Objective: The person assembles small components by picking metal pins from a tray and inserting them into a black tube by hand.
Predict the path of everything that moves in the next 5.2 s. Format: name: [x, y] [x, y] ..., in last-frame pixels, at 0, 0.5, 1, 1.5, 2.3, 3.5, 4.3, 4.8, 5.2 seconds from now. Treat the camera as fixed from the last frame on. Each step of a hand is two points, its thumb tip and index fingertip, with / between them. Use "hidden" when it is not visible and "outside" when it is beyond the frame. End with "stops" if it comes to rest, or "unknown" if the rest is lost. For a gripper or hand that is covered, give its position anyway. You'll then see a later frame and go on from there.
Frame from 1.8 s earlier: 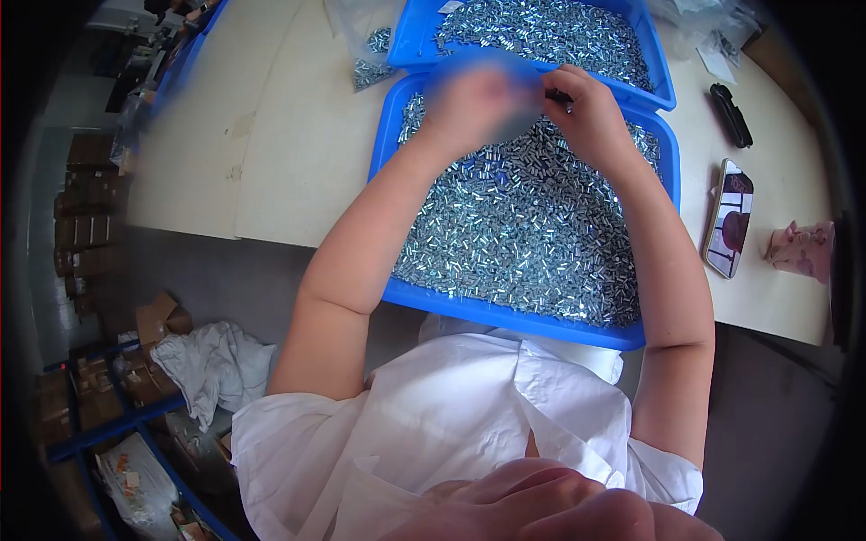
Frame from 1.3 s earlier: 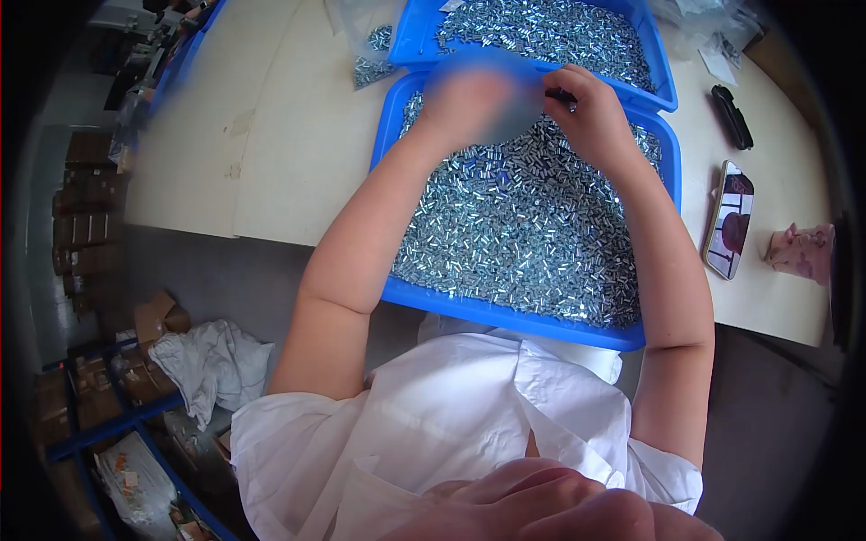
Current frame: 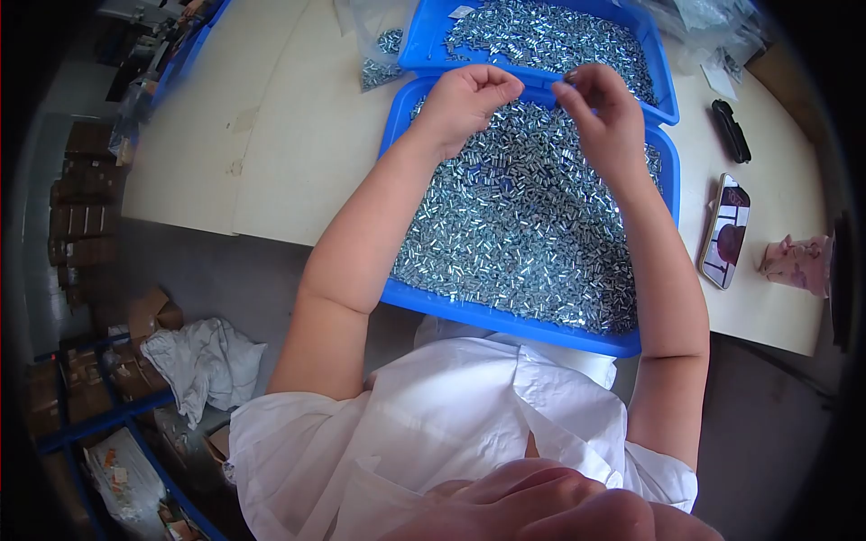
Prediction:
thin black tube tool: [568, 81] [551, 78] [552, 86] [548, 87] [558, 85] [554, 92] [549, 93] stops
left hand: [520, 88]/[520, 91] [516, 84]/[515, 78] [523, 92]/[519, 83] [521, 88]/[517, 84] [493, 78]/[514, 87] [509, 84]/[519, 75] [512, 85]/[515, 73] [514, 82]/[517, 74] [515, 82]/[515, 96]
right hand: [558, 88]/[566, 81] [575, 77]/[572, 69] [565, 76]/[564, 93] [559, 83]/[558, 100] [556, 86]/[559, 84] [550, 95]/[553, 89] [546, 94]/[546, 100] [547, 91]/[551, 114] [550, 91]/[550, 105]

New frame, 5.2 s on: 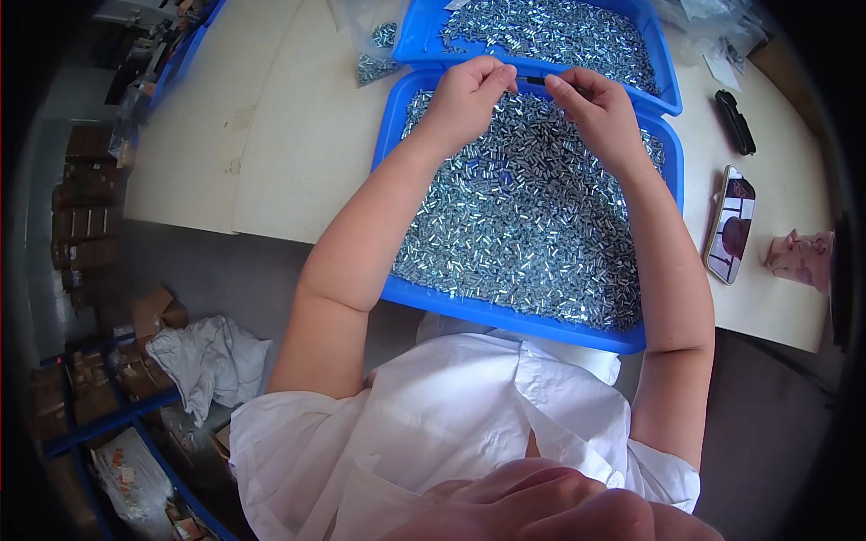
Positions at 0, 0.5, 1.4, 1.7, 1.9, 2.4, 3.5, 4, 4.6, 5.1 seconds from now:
thin black tube tool: [543, 81] [558, 98] [547, 79] [543, 76] [543, 76] [543, 79] [541, 80] [542, 88] [558, 92] [559, 93]
left hand: [512, 73]/[513, 87] [525, 88]/[518, 87] [517, 74]/[518, 76] [516, 75]/[515, 70] [518, 75]/[516, 72] [517, 74]/[513, 71] [521, 79]/[515, 76] [526, 87]/[519, 82] [524, 76]/[519, 88] [524, 94]/[514, 95]
right hand: [547, 82]/[548, 95] [542, 100]/[547, 90] [558, 74]/[559, 80] [562, 65]/[553, 88] [558, 68]/[553, 93] [549, 78]/[547, 92] [546, 78]/[551, 95] [544, 86]/[547, 104] [546, 101]/[550, 89] unknown

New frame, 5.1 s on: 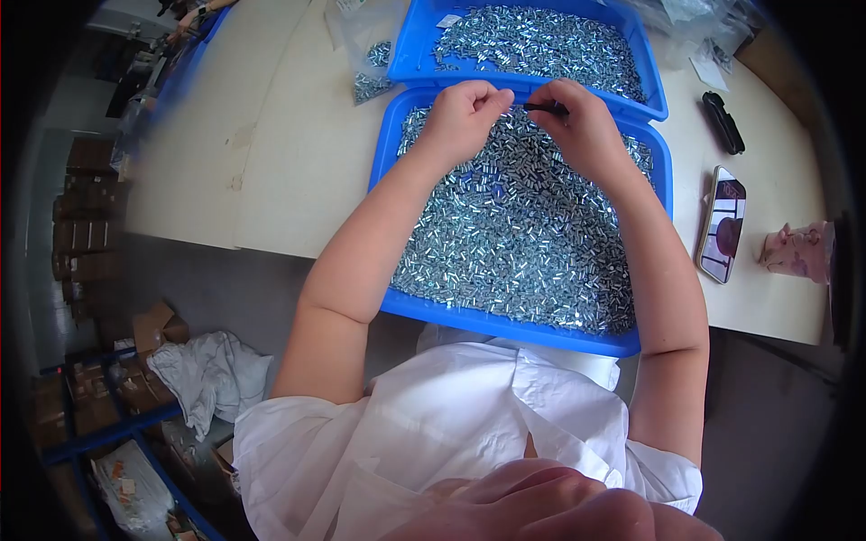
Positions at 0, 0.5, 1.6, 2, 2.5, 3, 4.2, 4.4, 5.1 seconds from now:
thin black tube tool: [545, 106] [546, 106] [540, 86] [535, 93] [536, 93] [548, 79] [519, 104] [509, 104] [517, 104]
left hand: [513, 109]/[503, 110] [515, 109]/[505, 110] [516, 108]/[510, 98] [514, 108]/[506, 98] [513, 106]/[504, 102] [488, 96]/[501, 88] [483, 83]/[502, 90] [483, 82]/[501, 90] [483, 76]/[507, 86]

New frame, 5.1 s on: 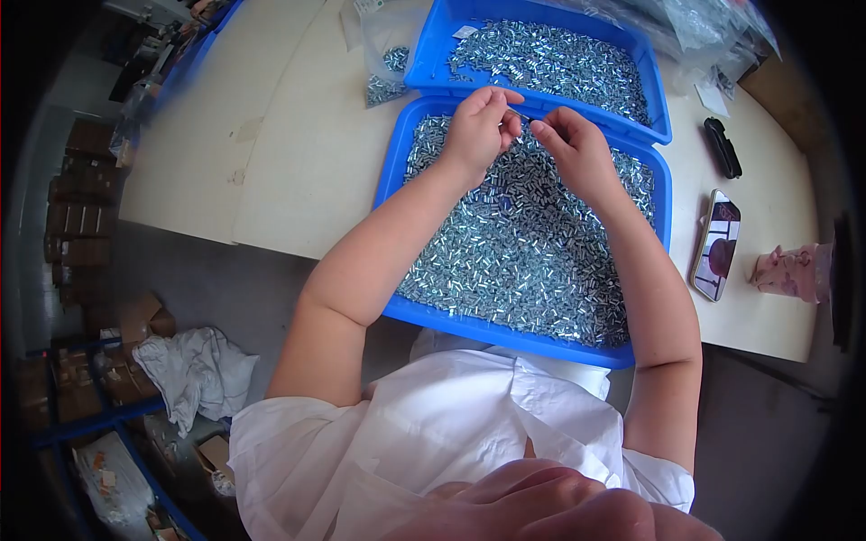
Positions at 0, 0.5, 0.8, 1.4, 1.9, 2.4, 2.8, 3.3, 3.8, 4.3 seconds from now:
thin black tube tool: [532, 120] [542, 120] [557, 123] [558, 120] [545, 120] [561, 124] [560, 122] [560, 125] [554, 121] [554, 118]
left hand: [502, 90]/[524, 102] [523, 105]/[518, 119] [525, 111]/[520, 126] [522, 103]/[523, 129] [530, 119]/[523, 120] [514, 104]/[515, 118] [491, 144]/[488, 136] [502, 111]/[504, 117] [511, 99]/[513, 106] [511, 95]/[516, 99]
right hand: [533, 126]/[544, 136] [541, 125]/[549, 126] [547, 127]/[554, 119] [545, 126]/[551, 117] [546, 122]/[552, 122] [545, 122]/[548, 121] [545, 121]/[550, 121] [544, 124]/[550, 122] [543, 127]/[546, 115] [542, 123]/[546, 115]

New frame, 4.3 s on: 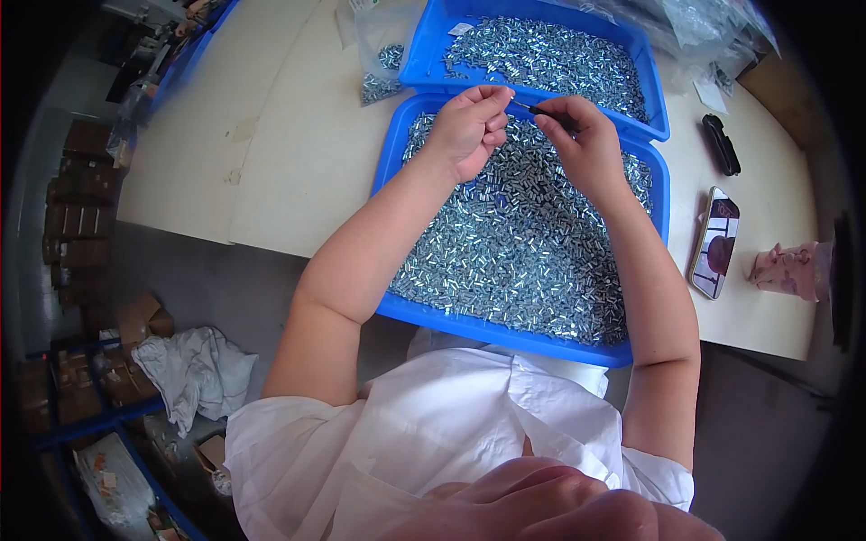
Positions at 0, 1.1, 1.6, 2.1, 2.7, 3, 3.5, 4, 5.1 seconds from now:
left hand: [506, 92]/[511, 96] [511, 93]/[519, 92] [511, 94]/[521, 93] [517, 95]/[519, 95] [521, 99]/[518, 104] [521, 102]/[519, 103] [515, 94]/[517, 103] [519, 106]/[518, 111] [526, 123]/[519, 122]

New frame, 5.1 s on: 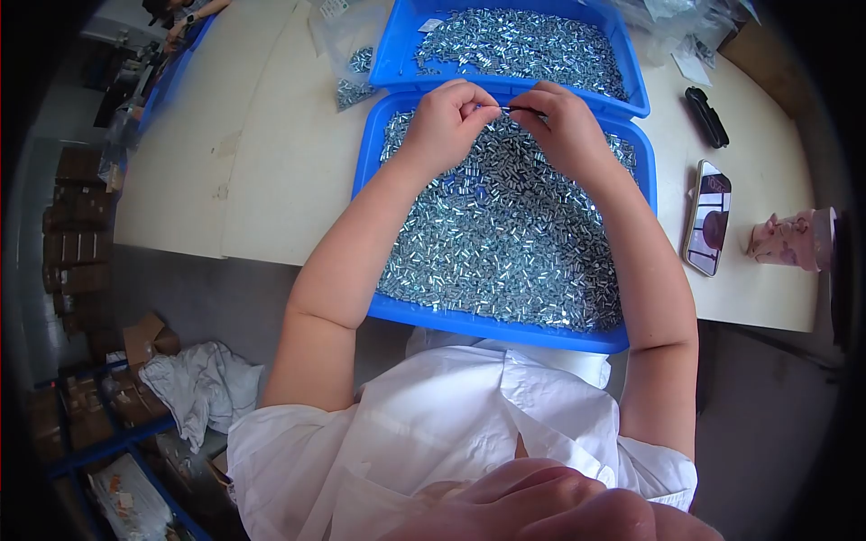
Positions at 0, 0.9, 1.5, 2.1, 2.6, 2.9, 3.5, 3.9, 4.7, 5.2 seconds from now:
thin black tube tool: [526, 111] [519, 96] [513, 95] [513, 95] [513, 98] [517, 100] [519, 94] stops
left hand: [496, 112]/[489, 111] [496, 109]/[491, 101] [493, 105]/[487, 94] [493, 105]/[487, 97] [493, 106]/[486, 98] [496, 111]/[488, 102] [492, 99]/[487, 103] [489, 95]/[483, 98] [483, 93]/[482, 105] [473, 95]/[480, 91]
right hand: [517, 117]/[518, 109] [529, 79]/[533, 104] [526, 82]/[522, 93] [528, 80]/[523, 97] [521, 84]/[522, 115] [525, 81]/[525, 115] [519, 94]/[520, 97] stops

